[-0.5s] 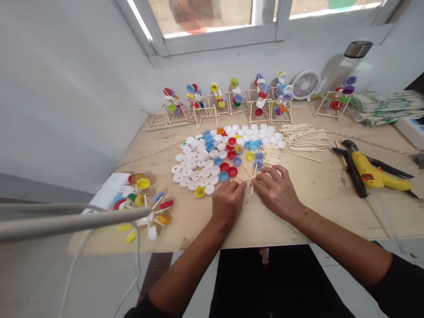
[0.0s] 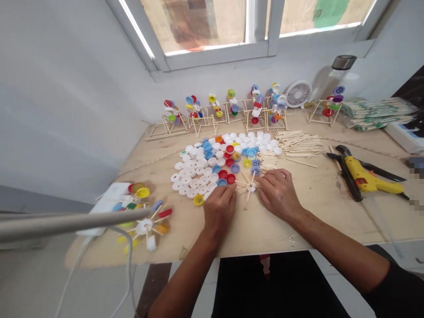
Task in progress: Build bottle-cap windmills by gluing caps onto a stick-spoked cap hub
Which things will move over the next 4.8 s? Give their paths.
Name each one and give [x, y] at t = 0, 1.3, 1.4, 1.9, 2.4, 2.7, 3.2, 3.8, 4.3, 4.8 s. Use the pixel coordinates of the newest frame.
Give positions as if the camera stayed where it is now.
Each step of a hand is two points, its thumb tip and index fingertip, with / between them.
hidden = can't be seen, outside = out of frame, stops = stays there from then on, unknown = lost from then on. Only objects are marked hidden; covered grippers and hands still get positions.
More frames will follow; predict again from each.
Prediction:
yellow hot glue gun: [366, 179] [366, 179] [366, 179] [366, 179] [366, 179] [366, 179] [366, 179] [366, 179] [360, 176] [332, 181]
left hand: [235, 192]/[237, 186] [236, 192]/[241, 184] [239, 194]/[244, 184] [247, 202]/[248, 182] [249, 202]/[247, 200] [243, 196]/[240, 199] [242, 197]/[245, 191] [238, 192]/[238, 192] [238, 191]/[238, 186] [239, 191]/[240, 185]
right hand: [260, 188]/[255, 182] [260, 191]/[251, 184] [259, 192]/[251, 185] [253, 201]/[251, 202] [253, 202]/[253, 204] [263, 189]/[259, 190] [269, 182]/[265, 183] [357, 159]/[349, 155] [370, 187]/[364, 172] unknown

